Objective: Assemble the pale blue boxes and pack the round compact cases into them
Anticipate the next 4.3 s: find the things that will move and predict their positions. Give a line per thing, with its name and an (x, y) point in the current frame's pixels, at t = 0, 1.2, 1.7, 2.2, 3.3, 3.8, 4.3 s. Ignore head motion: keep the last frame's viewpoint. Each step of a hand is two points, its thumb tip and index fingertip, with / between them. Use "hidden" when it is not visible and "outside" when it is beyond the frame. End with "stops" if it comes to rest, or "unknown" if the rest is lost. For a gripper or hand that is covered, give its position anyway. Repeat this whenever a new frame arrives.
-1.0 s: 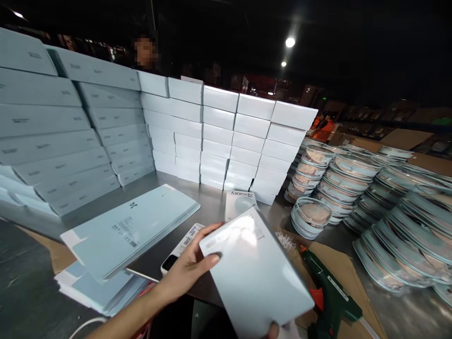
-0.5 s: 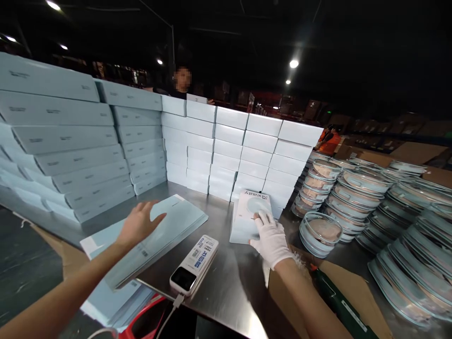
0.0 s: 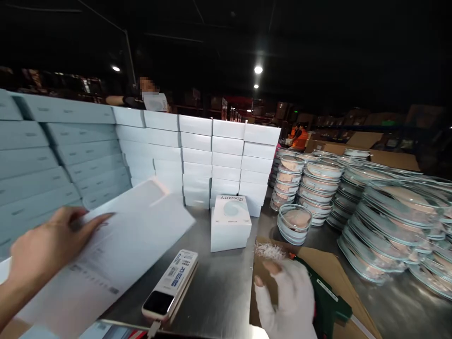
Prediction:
pale blue box: (109, 256) (254, 283) (242, 286) outside outside outside outside
left hand: (113, 219)/(98, 224) (218, 325)/(230, 245) (207, 317)/(215, 269) outside/(231, 336) outside/(232, 332) outside/(211, 326) outside
right hand: (262, 275)/(263, 266) (281, 287)/(283, 240) (311, 284)/(317, 246) (323, 307)/(331, 337) unknown

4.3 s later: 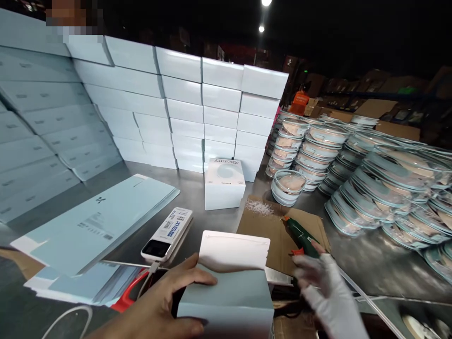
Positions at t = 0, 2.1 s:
pale blue box: (230, 292) (226, 245)
green hot glue gun: (305, 241) (327, 261)
round clear compact case: (289, 182) (286, 206)
left hand: (190, 334)/(206, 282) (208, 260)/(213, 213)
right hand: (287, 274)/(294, 240) (302, 172)/(296, 185)

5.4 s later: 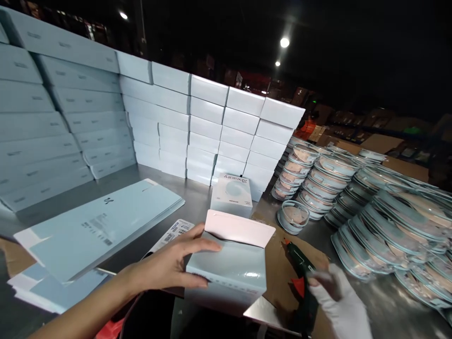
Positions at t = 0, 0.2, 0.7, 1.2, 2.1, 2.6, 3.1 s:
pale blue box: (230, 264) (230, 266) (229, 268) (235, 224) (241, 182) stops
pale blue box: (102, 224) (102, 224) (102, 224) (102, 224) (91, 219) (187, 284) (236, 273)
green hot glue gun: (302, 275) (319, 283) stops
left hand: (205, 285)/(220, 253) (209, 283)/(218, 250) (208, 279)/(219, 266) (176, 217)/(178, 201) (108, 179)/(89, 179) (176, 259)/(182, 252) (228, 269)/(236, 230)
right hand: (304, 282)/(313, 262) (261, 297)/(288, 234) (251, 294)/(254, 267) unknown

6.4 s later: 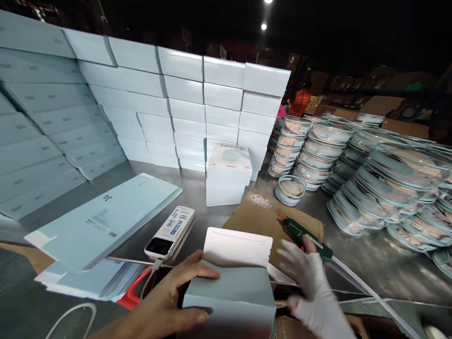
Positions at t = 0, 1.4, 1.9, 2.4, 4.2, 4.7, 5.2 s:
pale blue box: (233, 287) (217, 277) (220, 229) (237, 245) (234, 234) (241, 233) (236, 238)
round clear compact case: (291, 188) (292, 191) (269, 204) (235, 225) hidden hidden hidden
left hand: (202, 319)/(210, 276) (196, 265)/(202, 218) (194, 244)/(202, 221) (210, 262)/(211, 209) (232, 241)/(235, 212) (230, 244)/(232, 215) (214, 256)/(226, 228)
right hand: (293, 278)/(301, 243) (289, 183)/(289, 182) unknown

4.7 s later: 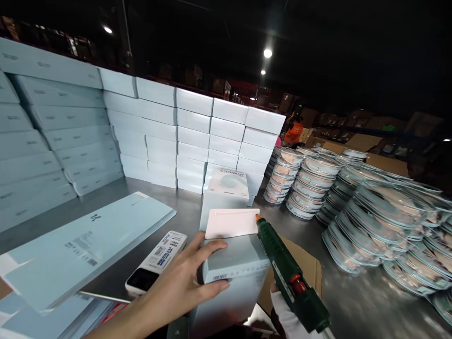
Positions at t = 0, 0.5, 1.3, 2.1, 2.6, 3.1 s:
pale blue box: (233, 268) (229, 275) (221, 272) (230, 174) stops
pale blue box: (88, 247) (88, 247) (88, 247) (102, 238) (126, 211) (198, 292)
left hand: (220, 280)/(225, 246) (202, 296)/(218, 261) (202, 271)/(210, 259) (104, 206)/(95, 201) (82, 206)/(62, 201) (186, 338)/(204, 249)

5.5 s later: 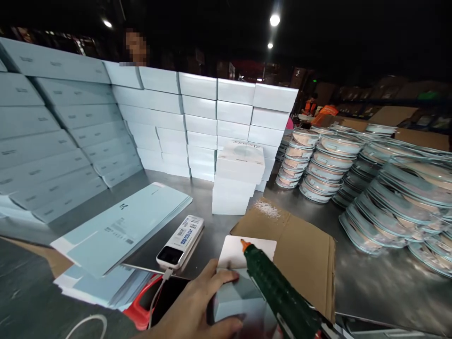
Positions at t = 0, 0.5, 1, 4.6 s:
pale blue box: (240, 287) (243, 292) (237, 303) (236, 260)
green hot glue gun: hidden hidden (320, 261) (312, 254)
left hand: (231, 326)/(237, 276) (219, 319)/(225, 276) (207, 333)/(219, 287) (199, 293)/(214, 235)

